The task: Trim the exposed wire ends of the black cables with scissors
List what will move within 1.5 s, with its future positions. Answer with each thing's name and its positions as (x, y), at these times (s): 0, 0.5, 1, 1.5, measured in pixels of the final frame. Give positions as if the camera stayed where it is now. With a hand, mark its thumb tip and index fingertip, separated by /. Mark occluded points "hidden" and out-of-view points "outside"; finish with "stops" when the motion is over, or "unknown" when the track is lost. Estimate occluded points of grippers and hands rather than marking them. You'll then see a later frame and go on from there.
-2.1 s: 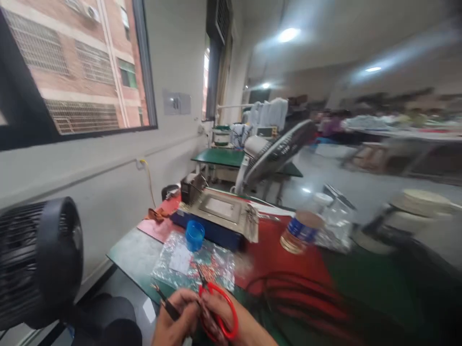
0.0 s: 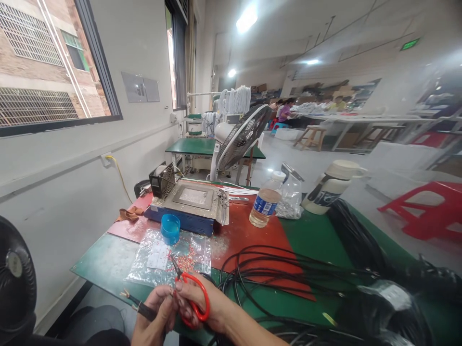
red-handled scissors: (186, 285) (186, 285) (189, 281) (167, 319)
bunch of black cables: (147, 311) (147, 311) (141, 307) (136, 315)
left hand: (173, 295)/(177, 296) (175, 295)/(178, 298) (168, 290)/(169, 289) (164, 290)/(162, 289)
right hand: (176, 282)/(180, 308) (177, 281)/(182, 307) (173, 282)/(180, 297) (165, 326)/(162, 322)

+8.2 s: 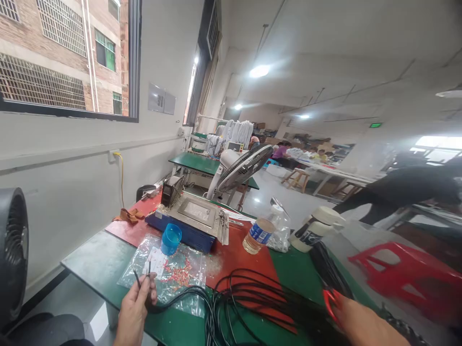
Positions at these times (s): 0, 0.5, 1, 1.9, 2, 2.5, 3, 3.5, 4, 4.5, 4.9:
red-handled scissors: (330, 304) (196, 292) (197, 293) (193, 304) (192, 303) (193, 301) (202, 285) (200, 290) stops
bunch of black cables: (153, 306) (164, 318) (156, 323) (150, 297) (150, 296) (153, 294) (161, 307) (159, 308) stops
left hand: (150, 277)/(154, 278) (173, 312)/(178, 314) (181, 307)/(183, 322) (175, 278)/(172, 280) (176, 277)/(172, 282) (176, 277)/(172, 284) (190, 297)/(188, 303) (186, 297)/(186, 305) (184, 296)/(186, 303) (184, 295)/(183, 293) (184, 295)/(185, 294)
right hand: (339, 300)/(337, 309) (181, 307)/(171, 299) (184, 309)/(181, 307) (181, 309)/(199, 308) (182, 307)/(200, 308) (182, 306)/(201, 309) (195, 278)/(193, 302) (191, 289)/(192, 310) (188, 286)/(188, 312) (189, 289)/(191, 313) (191, 286)/(190, 313)

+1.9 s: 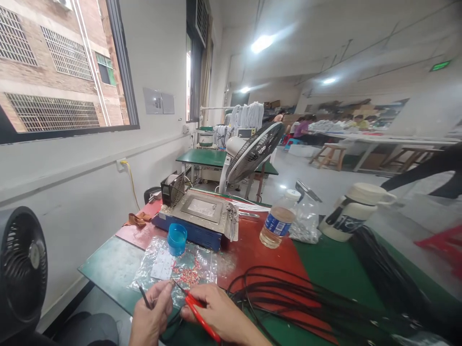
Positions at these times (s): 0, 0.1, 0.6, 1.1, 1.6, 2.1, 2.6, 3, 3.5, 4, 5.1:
red-handled scissors: (196, 309) (195, 308) (196, 306) (201, 289) (200, 294) stops
bunch of black cables: (148, 303) (148, 302) (152, 299) (157, 313) stops
left hand: (172, 282)/(174, 284) (172, 281)/(174, 285) (174, 281)/(175, 287) (187, 302)/(189, 307) (185, 302)/(188, 310) (183, 301)/(187, 308) (182, 299)/(185, 297) (183, 299)/(187, 298) (184, 301)/(190, 308) (182, 300)/(186, 322) (180, 300)/(185, 302)
right hand: (182, 314)/(203, 313) (183, 312)/(203, 313) (184, 311)/(205, 314) (191, 281)/(193, 307) (187, 293)/(193, 315) (185, 290)/(188, 318) (185, 294)/(191, 319) (187, 290)/(190, 319) stops

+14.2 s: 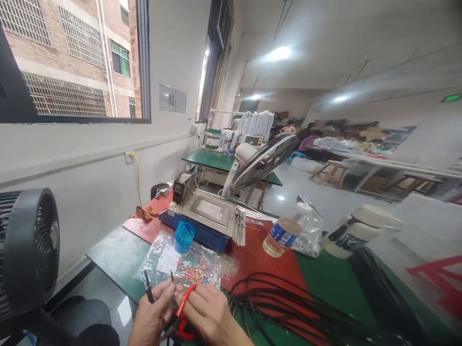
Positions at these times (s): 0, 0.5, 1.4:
right hand: (185, 305)/(177, 297) (181, 307)/(178, 326) (188, 298)/(182, 328)

